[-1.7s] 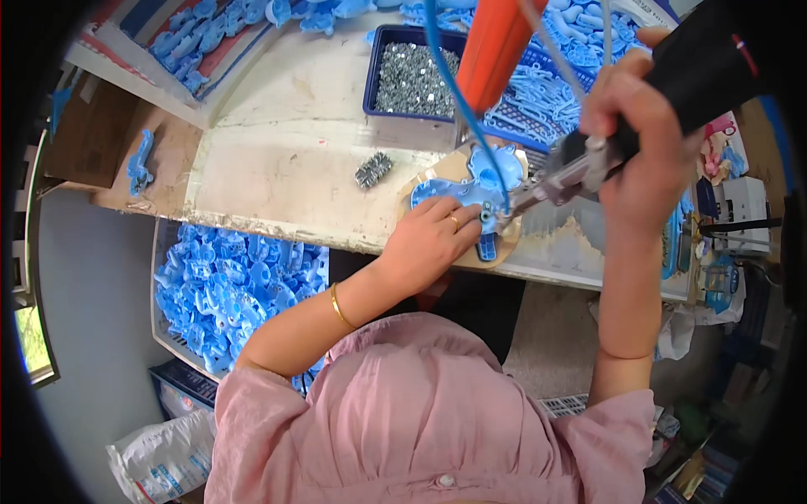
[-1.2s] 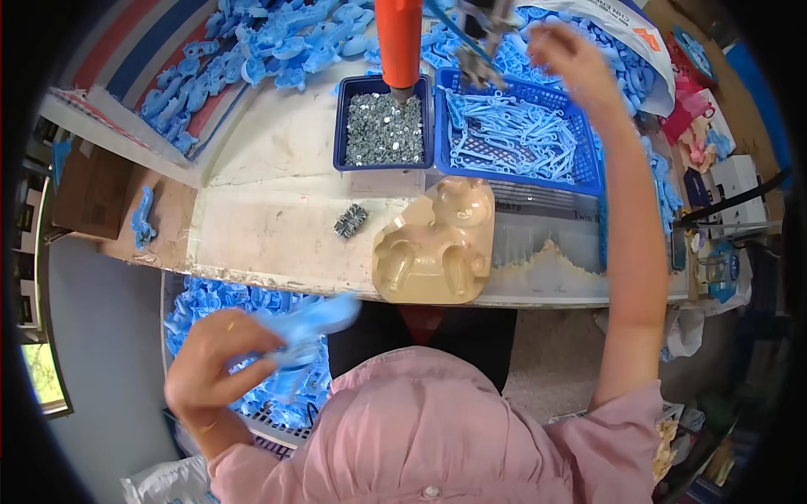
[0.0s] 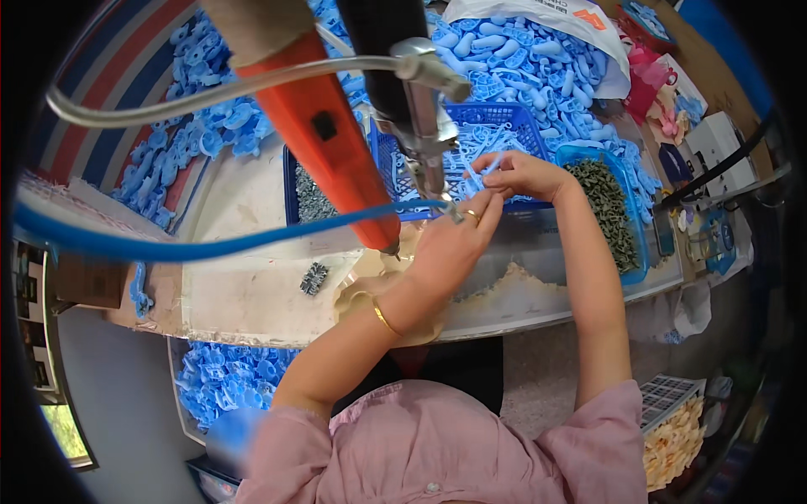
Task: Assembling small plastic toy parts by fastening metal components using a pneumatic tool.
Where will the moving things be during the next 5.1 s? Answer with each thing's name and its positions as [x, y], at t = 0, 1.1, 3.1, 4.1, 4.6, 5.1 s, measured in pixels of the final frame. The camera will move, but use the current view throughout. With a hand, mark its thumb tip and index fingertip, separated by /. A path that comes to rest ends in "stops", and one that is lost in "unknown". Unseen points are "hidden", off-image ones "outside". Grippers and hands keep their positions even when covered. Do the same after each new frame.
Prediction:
blue toy body shell: hidden hidden [240, 125] [331, 280] [372, 290] [382, 291]
small blue toy leg: hidden [456, 216] [350, 327] stops
left hand: [474, 227]/[494, 192] [454, 249]/[463, 223] [266, 137]/[256, 115] [335, 299]/[312, 255] [376, 328]/[357, 275] [381, 317]/[375, 276]
right hand: [482, 176]/[466, 169] [416, 98]/[412, 87] [440, 324]/[438, 316] [392, 315]/[372, 293] [415, 324]/[384, 308] [451, 188]/[451, 177]

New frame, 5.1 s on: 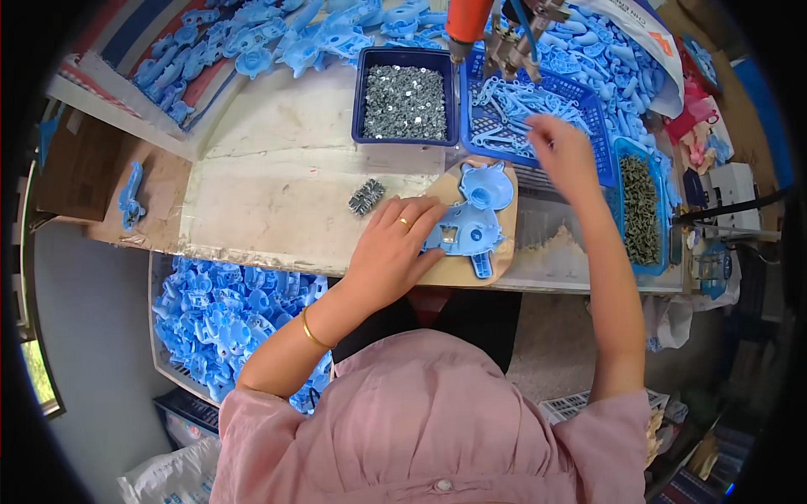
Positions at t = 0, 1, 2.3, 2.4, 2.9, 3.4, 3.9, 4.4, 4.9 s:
thin blue plastic rod: hidden [539, 262] [494, 243] [490, 247] [483, 253] [454, 231] [451, 229] [457, 232] [453, 226]
small metal spring: hidden hidden [529, 237] [515, 237] [502, 254] [481, 234] [476, 233] [478, 232] [480, 226]
left hand: [435, 252]/[444, 205] [515, 270]/[527, 249] [492, 248]/[486, 236] [495, 251]/[483, 241] [485, 255]/[467, 246] [448, 245]/[448, 207] [434, 234]/[434, 210] [433, 231]/[429, 225] [411, 143]/[403, 138]
right hand: [524, 141]/[525, 132] [630, 209]/[628, 193] [534, 226]/[535, 224] [518, 232]/[518, 232] [505, 241]/[505, 246] [490, 234]/[490, 218] [483, 230]/[481, 215] [486, 228]/[482, 215] [442, 12]/outside

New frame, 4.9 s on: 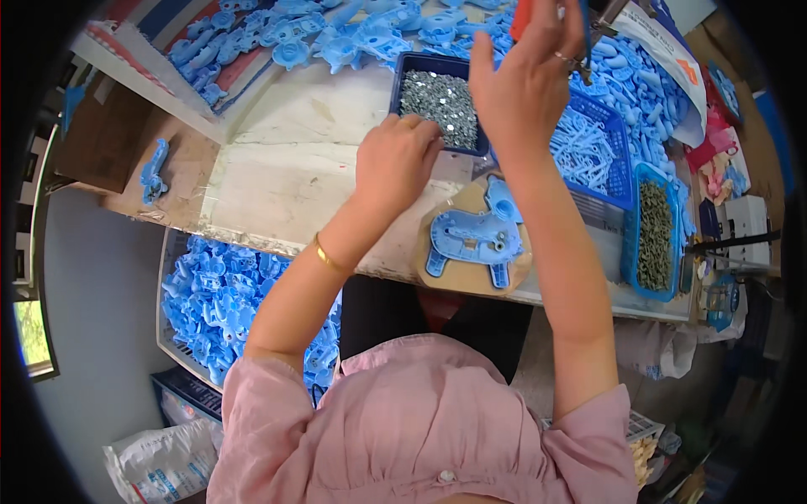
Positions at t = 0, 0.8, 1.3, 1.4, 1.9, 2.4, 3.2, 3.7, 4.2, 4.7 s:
black pneumatic screwdriver: [603, 18] [603, 18] hidden hidden hidden hidden hidden hidden [616, 59] [651, 154]
orange electric screwdriver: [523, 18] [581, 34] [591, 105] [590, 106] [588, 112] [588, 112] [529, 134] [523, 113] outside outside
small silver screw: hidden hidden [500, 214] [499, 215] [494, 221] [491, 219] [448, 229] hidden hidden hidden
left hand: [441, 149]/[434, 144] [463, 165]/[456, 158] [497, 231]/[491, 220] [496, 231]/[490, 221] [490, 236]/[485, 225] [486, 235]/[482, 227] [463, 251]/[457, 196] [466, 248]/[456, 192] [483, 264]/[485, 235] [521, 255]/[513, 238]
right hand: [485, 24]/outside [514, 70]/[529, 33] [504, 138]/[507, 97] [503, 140]/[506, 101] [505, 142]/[509, 106] [497, 148]/[501, 107] [447, 169]/[458, 169] [468, 160]/[471, 142] outside [728, 109]/[685, 9]

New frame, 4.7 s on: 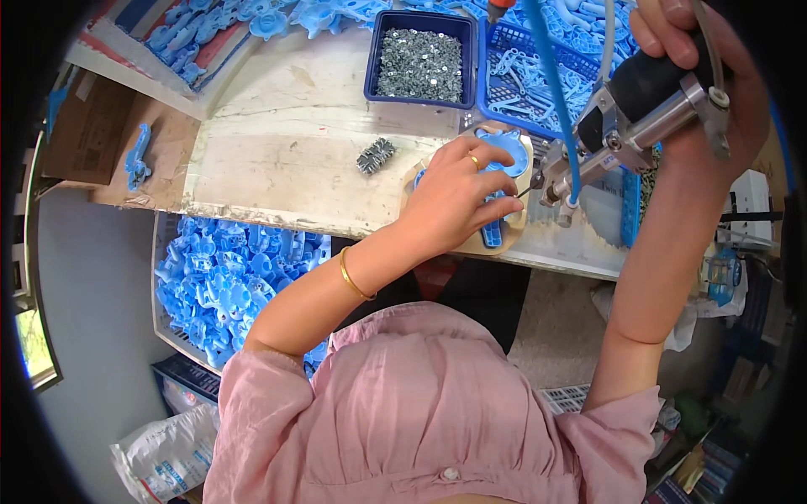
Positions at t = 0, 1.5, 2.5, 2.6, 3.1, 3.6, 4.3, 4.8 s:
black pneumatic screwdriver: [649, 91] [622, 101] outside stops
small blue toy leg: hidden hidden hidden hidden hidden [486, 202] [426, 214] [426, 214]
small blue toy leg: hidden hidden hidden hidden [655, 101] [535, 184] [493, 216] [490, 229]
left hand: [515, 211]/[505, 192] [482, 228]/[477, 197] [417, 283]/[425, 236] [445, 276]/[455, 235] [481, 270]/[502, 238] [487, 206]/[495, 174] [431, 154]/[433, 137] [352, 24]/[334, 18]

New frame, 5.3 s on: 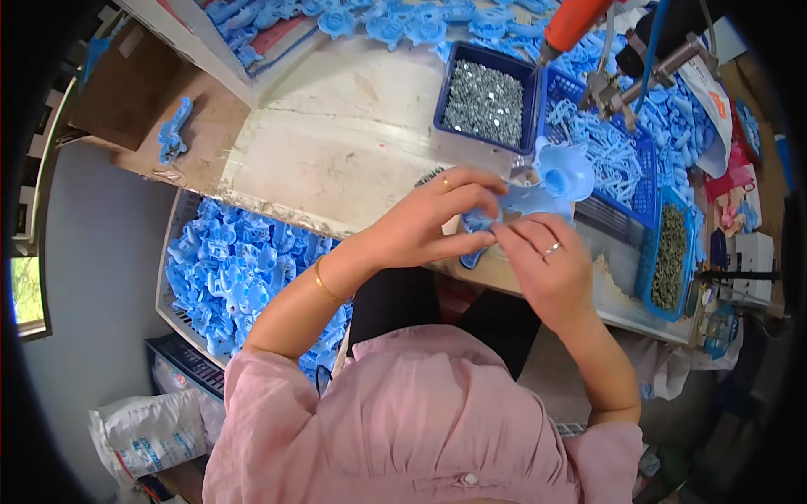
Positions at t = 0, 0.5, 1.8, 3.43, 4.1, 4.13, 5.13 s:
blue toy body shell: [536, 195] [520, 224] [523, 232] stops
thin blue plastic rod: hidden hidden [581, 166] [534, 228] [512, 241] [511, 242] [506, 231]
small metal spring: hidden hidden hidden [647, 225] [541, 242] [540, 243] [530, 241]
left hand: [484, 250]/[486, 219] [471, 258]/[498, 199] [520, 248]/[543, 216] [543, 232]/[540, 226] [528, 246]/[518, 236] [527, 245]/[516, 235] [495, 242]/[507, 206]
right hand: [514, 250]/[501, 229] [511, 267]/[497, 243] [584, 171]/[578, 164] [650, 232]/[650, 220] [542, 228]/[536, 227] [542, 227]/[536, 228] [534, 237]/[538, 220]

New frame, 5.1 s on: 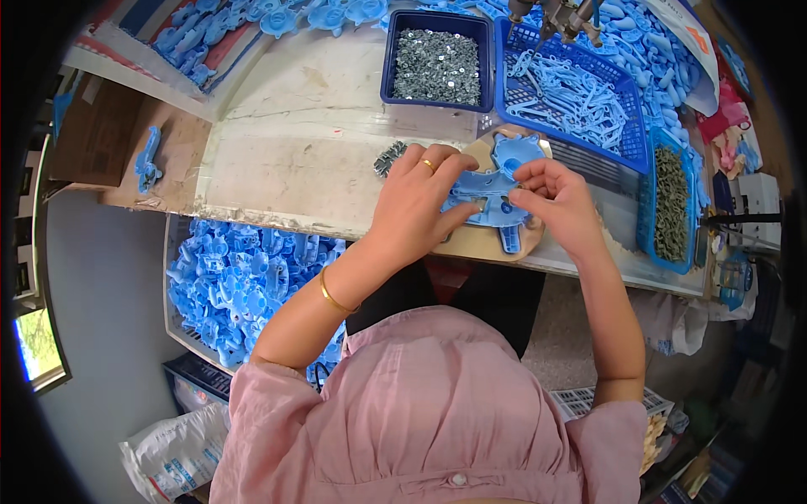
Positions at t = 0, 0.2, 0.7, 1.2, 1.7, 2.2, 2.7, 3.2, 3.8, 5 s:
orange electric screwdriver: [520, 8] [520, 8] [520, 8] [520, 8] outside [588, 1] [598, 30] [590, 57] [530, 77] outside
small silver screw: hidden hidden hidden hidden hidden [495, 151] [498, 167] [482, 177] [451, 190] hidden
left hand: [469, 208]/[473, 167] [467, 201]/[469, 173] [465, 201]/[459, 193] [456, 124]/[444, 120] [446, 89]/[442, 83] [488, 158]/[484, 149] [490, 179]/[491, 165] [489, 203]/[488, 165] [469, 216]/[462, 156] [466, 225]/[462, 176]
right hand: [512, 197]/[515, 178] [513, 197]/[515, 180] [514, 201]/[512, 187] [481, 3]/outside outside [509, 57]/[507, 20] [517, 76]/[517, 20] [497, 99]/[504, 49] [454, 114]/[459, 90] unknown

